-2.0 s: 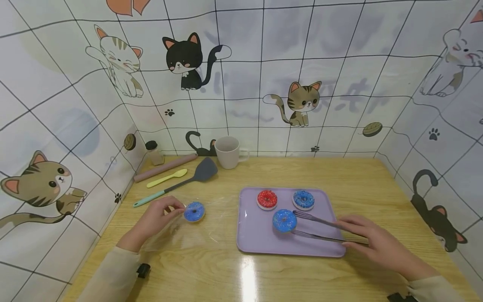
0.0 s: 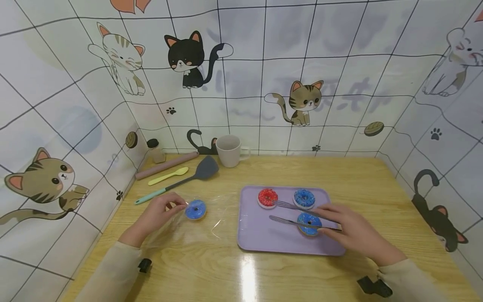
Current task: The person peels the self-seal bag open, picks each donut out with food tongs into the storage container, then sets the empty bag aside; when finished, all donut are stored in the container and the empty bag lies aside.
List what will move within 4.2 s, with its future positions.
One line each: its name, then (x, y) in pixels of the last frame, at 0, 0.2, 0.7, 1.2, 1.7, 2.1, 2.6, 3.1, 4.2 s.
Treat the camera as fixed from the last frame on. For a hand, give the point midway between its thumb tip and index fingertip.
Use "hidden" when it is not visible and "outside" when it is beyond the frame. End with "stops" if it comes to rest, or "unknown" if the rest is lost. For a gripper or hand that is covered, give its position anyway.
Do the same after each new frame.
blue frosted donut: (195, 210) (195, 210) (195, 210) (195, 210) (195, 210) (195, 210) (197, 209) (203, 212) (243, 216)
metal food tongs: (303, 216) (288, 215) (262, 219) (243, 216) (233, 213) (228, 214) (228, 213) (236, 215) (279, 224)
right hand: (317, 222) (302, 219) (273, 220) (252, 217) (243, 215) (238, 216) (238, 216) (246, 218) (292, 228)

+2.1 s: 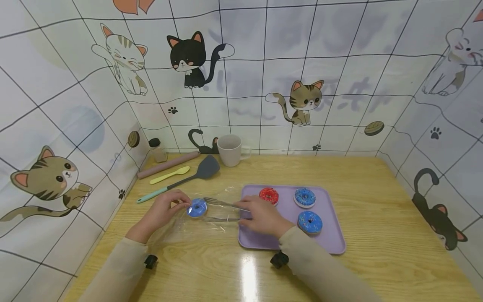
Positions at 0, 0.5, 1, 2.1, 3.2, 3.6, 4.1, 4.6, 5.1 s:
blue frosted donut: (197, 208) (198, 208) (204, 211) (244, 215) (265, 222) stops
metal food tongs: (229, 212) (229, 212) (237, 214) (279, 222) (302, 231) (305, 231) (337, 215) (363, 204) (364, 207)
left hand: (193, 205) (193, 206) (192, 206) (192, 207) (192, 208) (191, 208) (184, 211) (179, 214) (181, 218)
right hand: (239, 214) (239, 214) (247, 217) (292, 226) (316, 237) (317, 236) (345, 222) (374, 214) (376, 217)

